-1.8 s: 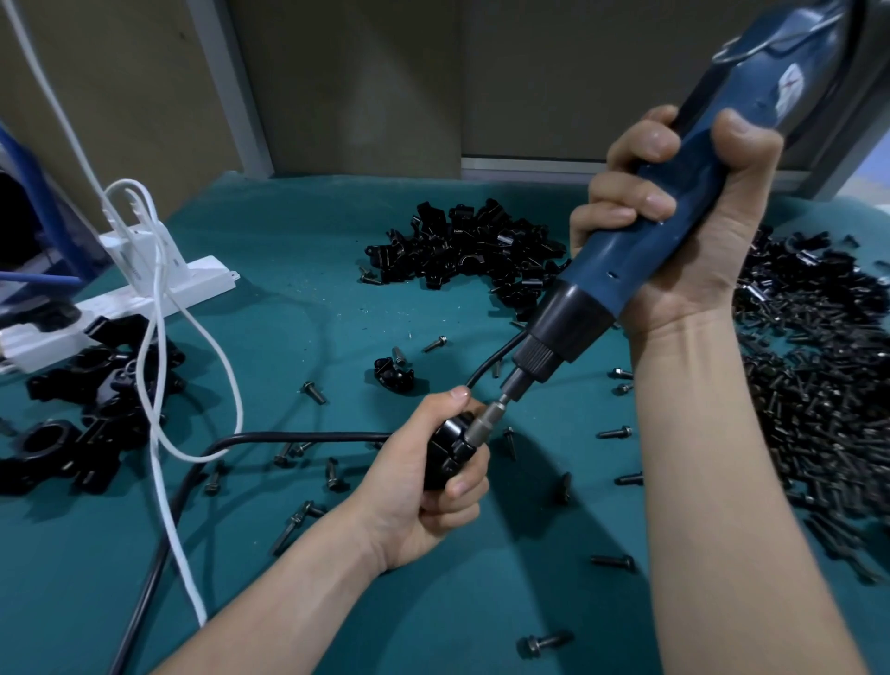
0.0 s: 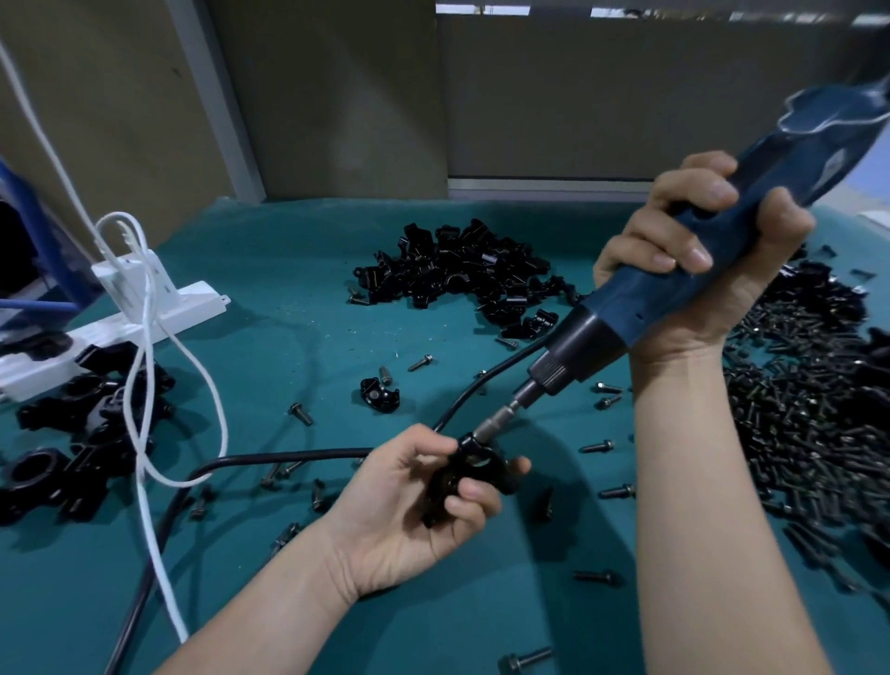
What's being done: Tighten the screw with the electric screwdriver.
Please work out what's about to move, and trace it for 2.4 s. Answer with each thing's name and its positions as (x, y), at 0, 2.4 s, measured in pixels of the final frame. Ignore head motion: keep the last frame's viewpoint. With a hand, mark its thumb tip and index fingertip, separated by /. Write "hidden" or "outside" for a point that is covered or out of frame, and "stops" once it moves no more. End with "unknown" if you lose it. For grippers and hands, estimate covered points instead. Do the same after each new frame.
blue electric screwdriver: (674, 271) (669, 324)
black clamp assembly with screws: (470, 476) (443, 356)
left hand: (476, 462)/(528, 471) (436, 349)/(464, 341)
right hand: (709, 167)/(663, 156) (705, 238)/(669, 231)

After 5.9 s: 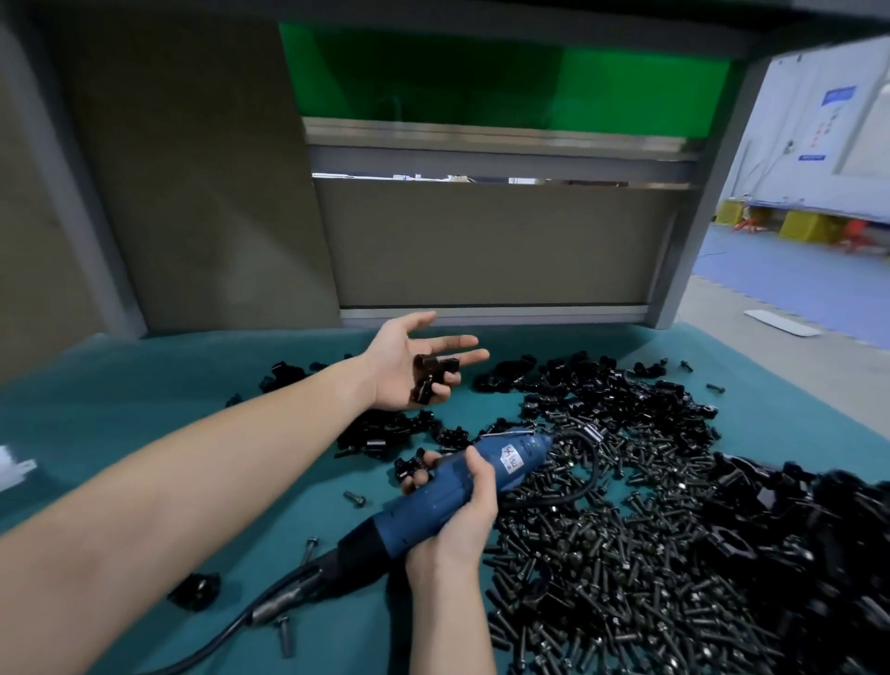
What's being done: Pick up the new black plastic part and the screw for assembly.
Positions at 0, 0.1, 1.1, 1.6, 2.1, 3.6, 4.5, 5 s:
blue electric screwdriver: hidden hidden hidden hidden (384, 496) (373, 523) stops
black plastic bracket body: (431, 377) (431, 381) (463, 386) (475, 402) (337, 420) outside outside outside
black curved clamp cap: hidden hidden (494, 346) (516, 372) (390, 363) (313, 616) outside (323, 661)
left hand: (445, 322)/(475, 350) (455, 337)/(477, 360) (511, 357)/(526, 373) (509, 379)/(511, 392) (376, 345)/(379, 372) outside/(304, 604) outside/(318, 650) outside/(321, 621)

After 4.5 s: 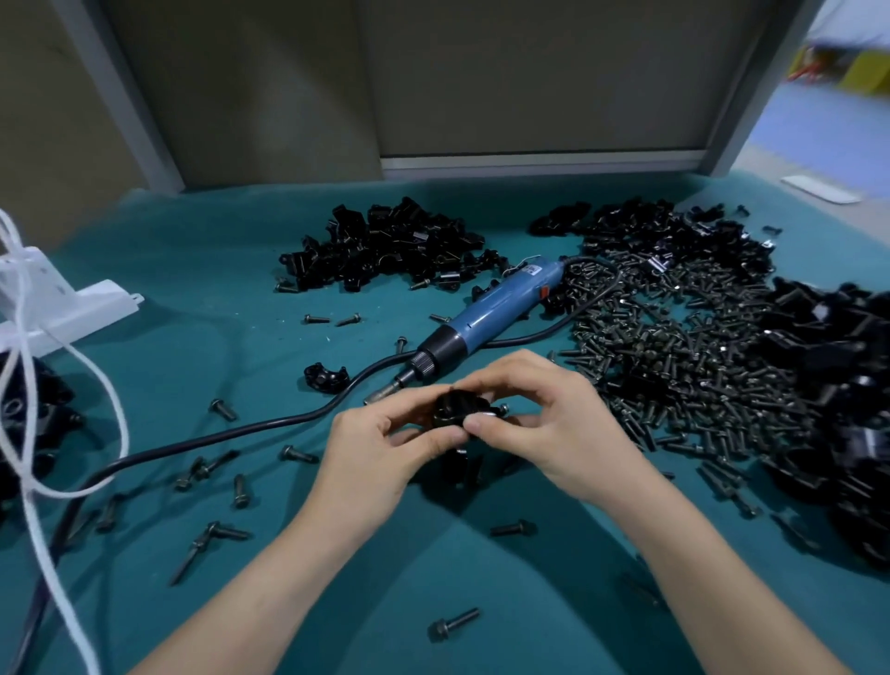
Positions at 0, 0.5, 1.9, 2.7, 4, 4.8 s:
dark hex-head screw: hidden hidden (689, 301) hidden (450, 409) (448, 409)
dark hex-head screw: hidden hidden hidden hidden (712, 373) (489, 392)
left hand: (466, 436)/(471, 390) (462, 438)/(458, 381) (459, 437)/(460, 401) (461, 433)/(452, 423) (467, 431)/(462, 395) (467, 433)/(464, 398)
right hand: (462, 423)/(452, 387) (467, 426)/(471, 393) (693, 265)/(689, 277) (436, 402)/(426, 402) (704, 377)/(722, 364) (492, 384)/(485, 376)

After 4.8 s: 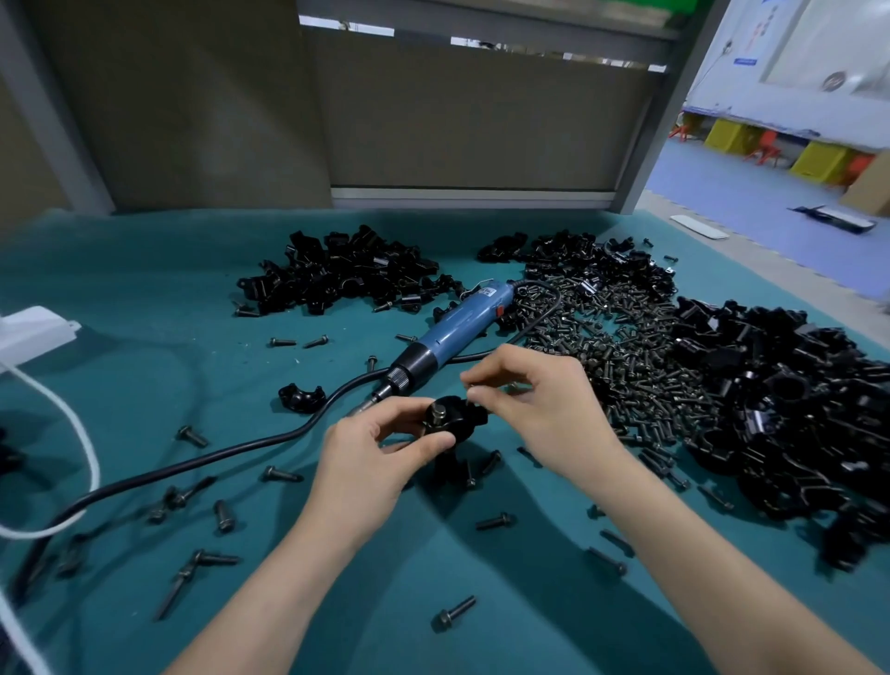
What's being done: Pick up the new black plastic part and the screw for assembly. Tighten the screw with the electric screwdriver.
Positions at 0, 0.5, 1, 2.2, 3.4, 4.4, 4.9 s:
blue electric screwdriver: (445, 340) (445, 340) (445, 340) (449, 337) (493, 268) (534, 294) (526, 292)
black plastic bracket body: (448, 448) (450, 447) (438, 432) (379, 412) (356, 413) (372, 423) (374, 423)
black curved clamp cap: (455, 415) (459, 417) (452, 408) (388, 394) (362, 399) (380, 411) (382, 411)
dark hex-head screw: (435, 415) (440, 417) (443, 408) (390, 394) (369, 398) (392, 408) (392, 407)
dark hex-head screw: (469, 398) (477, 403) (471, 400) (408, 383) (376, 387) hidden hidden
left hand: (451, 437)/(453, 403) (452, 442)/(450, 410) (458, 423)/(450, 381) (416, 392)/(407, 385) (389, 395)/(375, 401) (404, 415)/(395, 419) (410, 413)/(398, 415)
right hand: (471, 391)/(465, 384) (483, 399)/(462, 400) (468, 390)/(445, 406) (428, 305)/(474, 313) (497, 216)/(484, 222) (559, 228)/(536, 247) (539, 233)/(528, 240)

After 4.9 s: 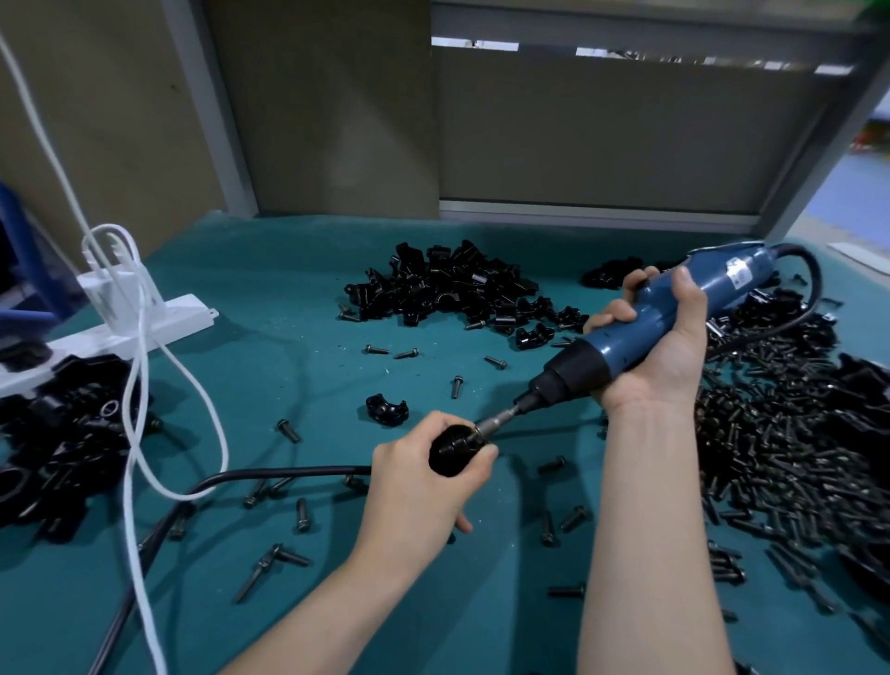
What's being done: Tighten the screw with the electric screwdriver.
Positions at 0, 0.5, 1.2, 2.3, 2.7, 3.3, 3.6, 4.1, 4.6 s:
blue electric screwdriver: (638, 331) (645, 320) (666, 313) (667, 320) (661, 321) (654, 318) (654, 318) (657, 313) (666, 315)
black plastic bracket body: (452, 452) (458, 459) (455, 495) (446, 478) (449, 479) (446, 482) (443, 482) stops
black curved clamp cap: (462, 441) (465, 446) (464, 474) (456, 460) (460, 460) (458, 464) (460, 470) stops
dark hex-head screw: (473, 438) (472, 441) (464, 453) (449, 432) (454, 435) (453, 435) hidden hidden hidden
dark hex-head screw: hidden hidden (491, 490) (482, 465) (484, 468) (481, 469) (478, 472) (474, 468) (473, 475)
left hand: (490, 448)/(477, 449) (499, 454)/(489, 460) (495, 477)/(503, 478) (484, 462)/(490, 457) (485, 458)/(492, 458) (487, 452)/(487, 458) (471, 427)/(488, 454) (463, 426)/(480, 453) (464, 432)/(478, 461)
right hand: (663, 269)/(649, 276) (680, 255)/(656, 256) (731, 255)/(690, 221) (715, 249)/(687, 239) (724, 256)/(673, 237) (713, 257)/(664, 236) (712, 256)/(660, 235) (704, 255)/(663, 233) (694, 242)/(656, 212)

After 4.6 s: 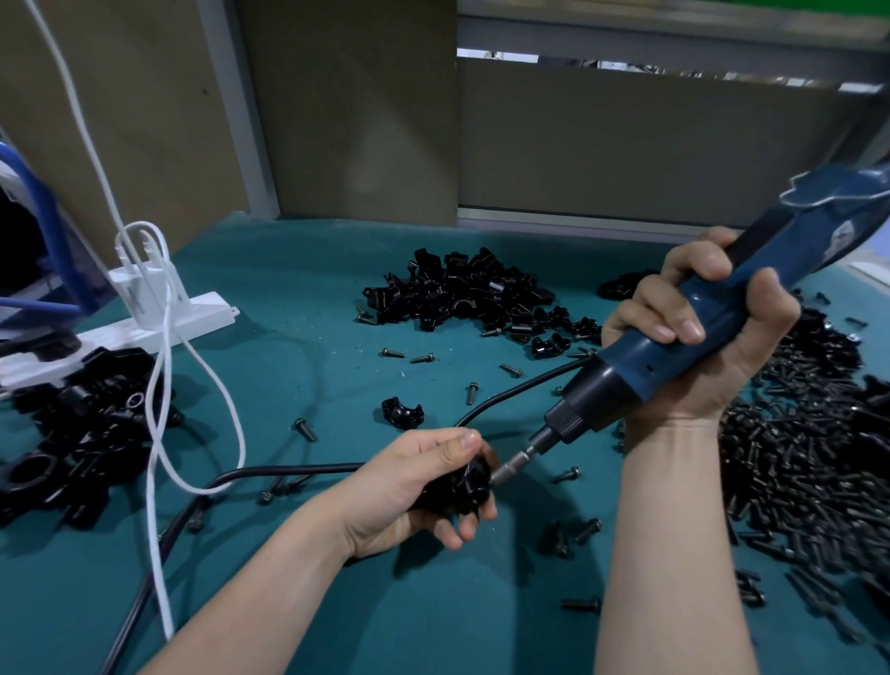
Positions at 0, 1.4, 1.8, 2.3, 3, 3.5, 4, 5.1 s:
blue electric screwdriver: (691, 328) (721, 351) (718, 337) (667, 334) (661, 340) (664, 340) (660, 352) (569, 410)
black plastic bracket body: (455, 490) (463, 487) (458, 457) (453, 446) (455, 456) (455, 493) (438, 477) (384, 434)
black curved clamp cap: (473, 480) (475, 469) (472, 449) (463, 434) (465, 446) (491, 484) (484, 481) (423, 410)
dark hex-head screw: hidden (473, 448) hidden hidden hidden hidden hidden (404, 390)
dark hex-head screw: (489, 482) (499, 488) hidden hidden hidden hidden hidden (445, 409)
left hand: (482, 438)/(494, 468) (498, 497)/(502, 478) (505, 481)/(496, 457) (492, 443)/(484, 434) (494, 463)/(486, 445) (472, 429)/(480, 442) (443, 386)/(479, 430) (400, 386)/(407, 384)
right hand: (724, 256)/(685, 225) (790, 287)/(741, 237) (803, 271)/(771, 246) (710, 271)/(695, 264) (693, 277)/(683, 276) (688, 283)/(680, 283) (689, 294)/(676, 298) (531, 352)/(539, 371)

